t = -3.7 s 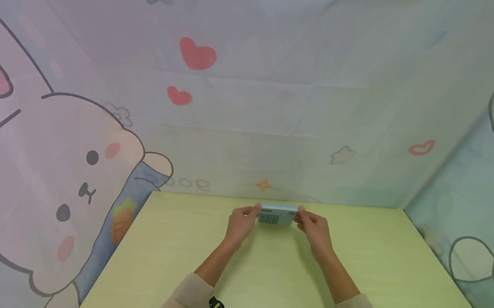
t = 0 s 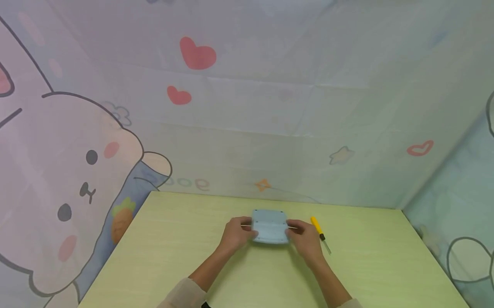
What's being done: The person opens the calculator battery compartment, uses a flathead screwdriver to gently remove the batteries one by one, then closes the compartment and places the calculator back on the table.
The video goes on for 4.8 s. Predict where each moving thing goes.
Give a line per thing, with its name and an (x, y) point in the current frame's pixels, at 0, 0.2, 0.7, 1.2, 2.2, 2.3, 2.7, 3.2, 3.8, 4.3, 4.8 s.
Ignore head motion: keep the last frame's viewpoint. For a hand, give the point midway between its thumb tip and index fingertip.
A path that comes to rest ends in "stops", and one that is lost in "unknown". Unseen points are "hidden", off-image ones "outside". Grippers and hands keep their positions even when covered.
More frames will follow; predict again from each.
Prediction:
left hand: (253, 221) (252, 223) (252, 224) (252, 227) (251, 227) (251, 227) (252, 227) (252, 227) (256, 220) (261, 221) (263, 222)
right hand: (282, 222) (281, 222) (282, 224) (282, 226) (281, 227) (281, 227) (281, 226) (282, 227) (278, 224) (273, 224) (267, 225)

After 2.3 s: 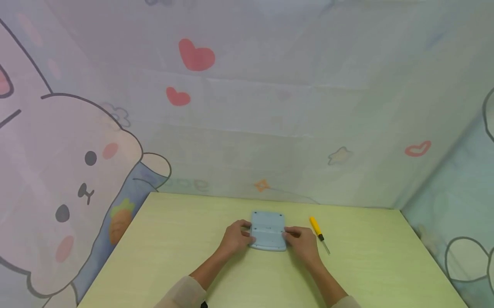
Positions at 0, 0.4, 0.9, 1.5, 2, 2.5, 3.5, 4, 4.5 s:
left hand: (251, 227) (251, 227) (251, 227) (255, 220) (260, 222) (262, 223) (265, 224) stops
right hand: (280, 227) (280, 227) (281, 227) (277, 225) (272, 225) (266, 225) stops

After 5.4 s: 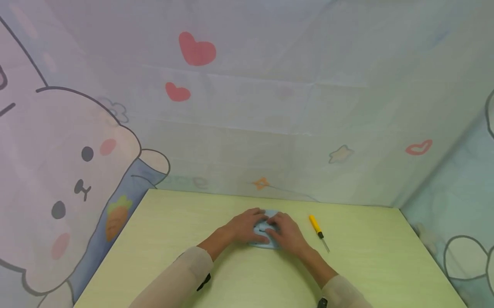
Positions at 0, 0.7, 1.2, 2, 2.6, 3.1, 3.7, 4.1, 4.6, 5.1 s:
light blue battery cover: (267, 228) (267, 227) (269, 225) (274, 225) (278, 221) (282, 221) (287, 221) (289, 221) (291, 224) (293, 228)
right hand: (264, 223) (264, 222) (267, 221) (272, 220) (275, 218) (279, 218) (284, 218) (286, 218) (289, 220) (289, 224)

